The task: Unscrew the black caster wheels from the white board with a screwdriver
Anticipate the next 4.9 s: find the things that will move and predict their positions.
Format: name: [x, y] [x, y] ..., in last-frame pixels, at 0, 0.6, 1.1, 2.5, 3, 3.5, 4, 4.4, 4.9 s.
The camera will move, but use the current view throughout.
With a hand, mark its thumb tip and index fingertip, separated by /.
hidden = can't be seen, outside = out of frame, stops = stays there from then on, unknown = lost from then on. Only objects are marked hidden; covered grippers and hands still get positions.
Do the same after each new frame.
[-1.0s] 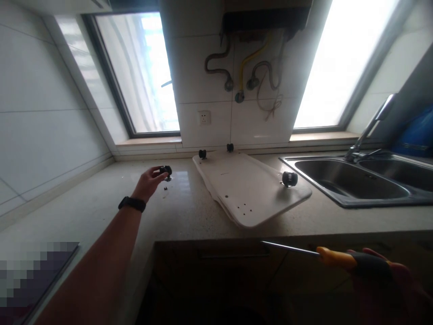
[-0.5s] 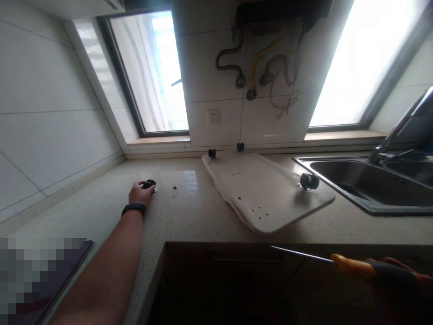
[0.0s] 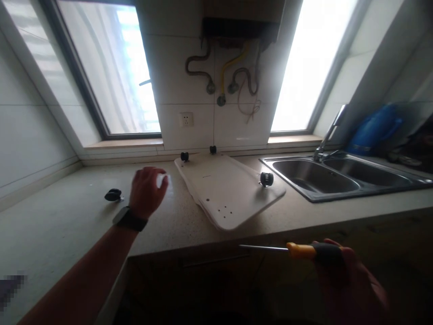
orange and black screwdriver: [299, 250] [313, 263] hidden [322, 254] [323, 240] [329, 233] [335, 225] [340, 245] [330, 224]
white board: [227, 188] [228, 188] [223, 194] [213, 187] [216, 187] [220, 185] [221, 184] [223, 192] [219, 192]
black caster wheel: [267, 180] [267, 180] [267, 180] [267, 180] [267, 180] [267, 180] [250, 195] [246, 212] [241, 215]
left hand: [166, 181]/[165, 176] [213, 230]/[232, 224] [197, 243]/[210, 232] [220, 229]/[207, 221] [229, 228]/[211, 226] [242, 215]/[224, 213] [252, 205]/[249, 190] [239, 221]/[242, 202] [229, 220]/[236, 200]
right hand: [344, 246]/[330, 242] [359, 252]/[341, 249] unknown

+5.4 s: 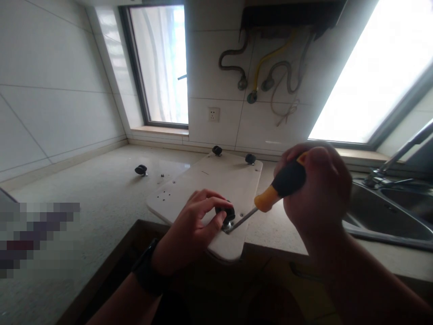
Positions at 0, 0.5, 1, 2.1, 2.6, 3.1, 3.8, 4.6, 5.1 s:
orange and black screwdriver: [297, 232] [250, 199] [245, 197] [240, 193] [244, 197] [239, 197] [239, 192] [241, 198] [241, 194]
black caster wheel: [227, 214] [224, 220] [222, 217] [227, 228] stops
left hand: [224, 215]/[233, 209] [233, 216]/[241, 212] [235, 219]/[240, 216] [240, 214]/[243, 219] [244, 217]/[237, 216] [242, 216]/[239, 210] [246, 213]/[238, 209] [243, 213]/[245, 212] [249, 211]/[233, 207]

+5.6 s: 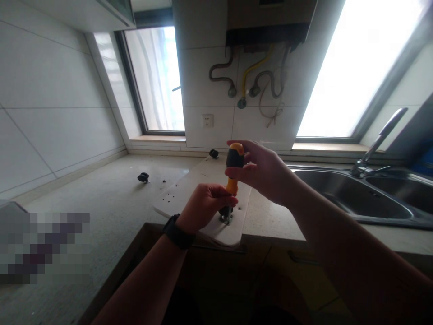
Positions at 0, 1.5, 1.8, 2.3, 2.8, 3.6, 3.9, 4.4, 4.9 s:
orange and black screwdriver: [233, 183] [232, 182] [237, 185] [231, 182] [237, 183] [249, 173] [262, 173] [255, 177] [277, 182]
small screw: hidden hidden hidden hidden hidden [227, 218] [223, 210] [217, 209] [164, 169]
left hand: [240, 200]/[239, 200] [241, 202]/[237, 196] [242, 204]/[240, 200] [242, 204]/[231, 194] [245, 205]/[234, 205] [227, 206]/[224, 193] [217, 222]/[216, 212] [215, 210]/[213, 208] [166, 165]/[165, 167]
right hand: [226, 171]/[226, 147] [228, 162]/[229, 145] [228, 159]/[226, 144] [232, 171]/[231, 137] [222, 166]/[233, 150] [254, 152]/[258, 138] [278, 153]/[281, 146] [272, 161]/[275, 157] [298, 179]/[296, 178]

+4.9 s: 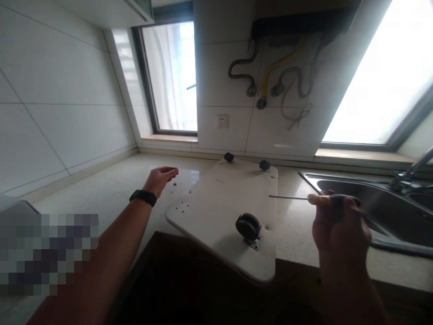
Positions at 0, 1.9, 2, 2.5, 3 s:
orange and black screwdriver: [317, 200] [296, 233] [290, 235] stops
white board: [229, 206] [234, 205] [235, 205] [243, 203] [246, 199]
left hand: [181, 169]/[179, 170] [204, 200]/[195, 186] [204, 201]/[195, 185] [206, 194]/[203, 182] [192, 176]/[194, 178]
right hand: [350, 199]/[346, 198] [297, 217]/[296, 212] [291, 213]/[289, 212] [281, 205]/[286, 210] [283, 206]/[287, 213]

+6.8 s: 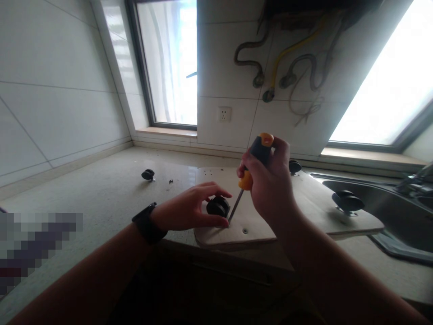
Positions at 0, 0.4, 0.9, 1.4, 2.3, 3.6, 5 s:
orange and black screwdriver: [248, 179] [236, 183] [237, 183] [239, 184] [241, 183] stops
left hand: [227, 226]/[233, 199] [235, 210]/[246, 205] [239, 207]/[245, 203] [244, 204]/[240, 205] [240, 203]/[244, 202] [198, 213]/[212, 238] [202, 226]/[207, 249]
right hand: [243, 156]/[262, 143] [225, 166]/[244, 152] [236, 150]/[238, 137] [231, 162]/[236, 138] [233, 154]/[241, 144] [232, 147]/[246, 146] [240, 164]/[251, 158]

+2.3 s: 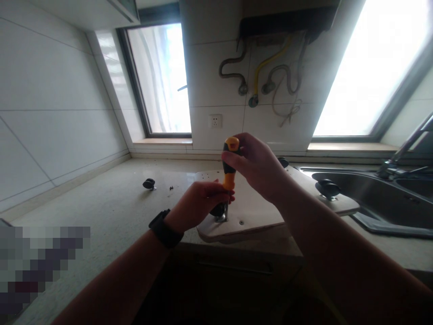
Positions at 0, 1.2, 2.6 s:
left hand: [232, 197]/[236, 196] [199, 211]/[213, 233] [203, 222]/[210, 243]
right hand: [221, 156]/[227, 148] [220, 151]/[232, 149] [229, 164]/[237, 159]

